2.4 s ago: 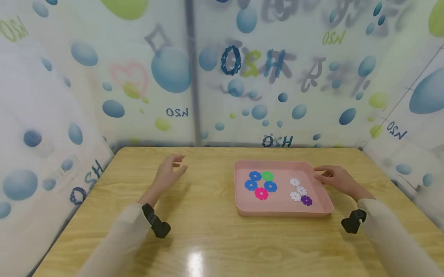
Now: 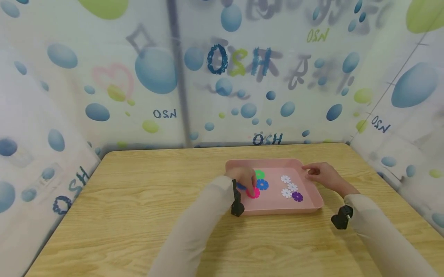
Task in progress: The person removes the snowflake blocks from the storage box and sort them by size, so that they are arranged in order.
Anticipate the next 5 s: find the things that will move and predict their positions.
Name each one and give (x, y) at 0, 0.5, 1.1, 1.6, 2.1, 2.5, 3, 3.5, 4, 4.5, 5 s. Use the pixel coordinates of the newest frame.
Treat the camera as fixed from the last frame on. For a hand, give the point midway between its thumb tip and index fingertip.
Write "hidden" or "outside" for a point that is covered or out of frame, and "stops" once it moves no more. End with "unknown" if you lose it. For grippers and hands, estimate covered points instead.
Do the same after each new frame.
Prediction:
pink snowflake block: (253, 192) (254, 193) (254, 191) (250, 188) (241, 182) (227, 177) (212, 185) (212, 189) stops
left hand: (251, 192) (250, 193) (250, 191) (246, 185) (237, 178) (222, 174) (207, 182) (207, 186) (204, 191) (206, 189) (209, 179)

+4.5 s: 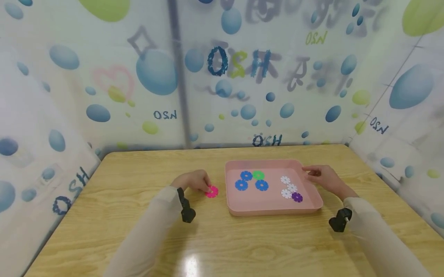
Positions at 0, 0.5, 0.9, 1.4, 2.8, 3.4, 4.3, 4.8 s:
left hand: (206, 190) (209, 180) (227, 170) (243, 179) (240, 185) (240, 184) (240, 181) (240, 181)

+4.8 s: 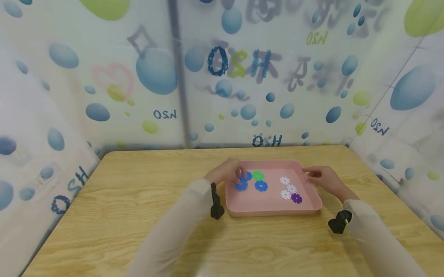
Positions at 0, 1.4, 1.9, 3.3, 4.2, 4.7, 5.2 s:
blue snowflake block: (241, 184) (195, 189) (195, 192) stops
left hand: (239, 181) (191, 186) (190, 189) (192, 190) (238, 171) (257, 181) (260, 184)

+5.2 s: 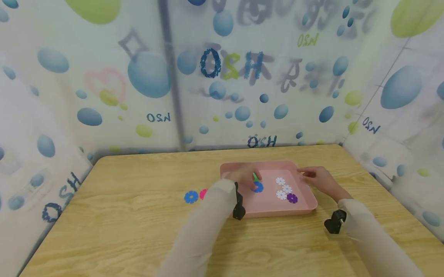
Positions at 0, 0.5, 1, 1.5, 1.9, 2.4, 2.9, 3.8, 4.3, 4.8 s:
blue snowflake block: (258, 187) (258, 187) (258, 186) (253, 185) (249, 182) (219, 181) (183, 189) (175, 197) stops
left hand: (256, 185) (255, 187) (255, 186) (252, 183) (247, 179) (217, 176) (182, 186) (172, 193) stops

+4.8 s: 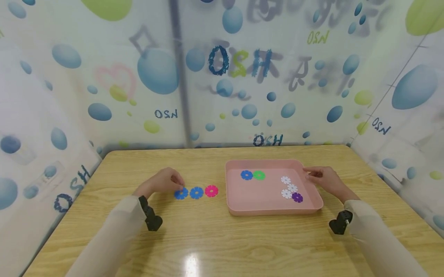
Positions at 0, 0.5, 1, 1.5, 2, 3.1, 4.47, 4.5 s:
left hand: (180, 187) (202, 176) (234, 175) (245, 174) stops

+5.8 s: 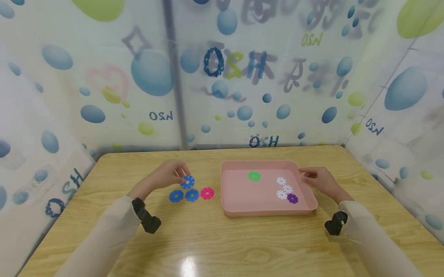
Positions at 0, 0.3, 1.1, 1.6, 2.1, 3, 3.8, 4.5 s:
blue snowflake block: (187, 182) (172, 187) (161, 198) stops
left hand: (183, 178) (167, 184) (157, 194) (158, 193) (183, 180) (238, 172) (252, 173) (253, 176)

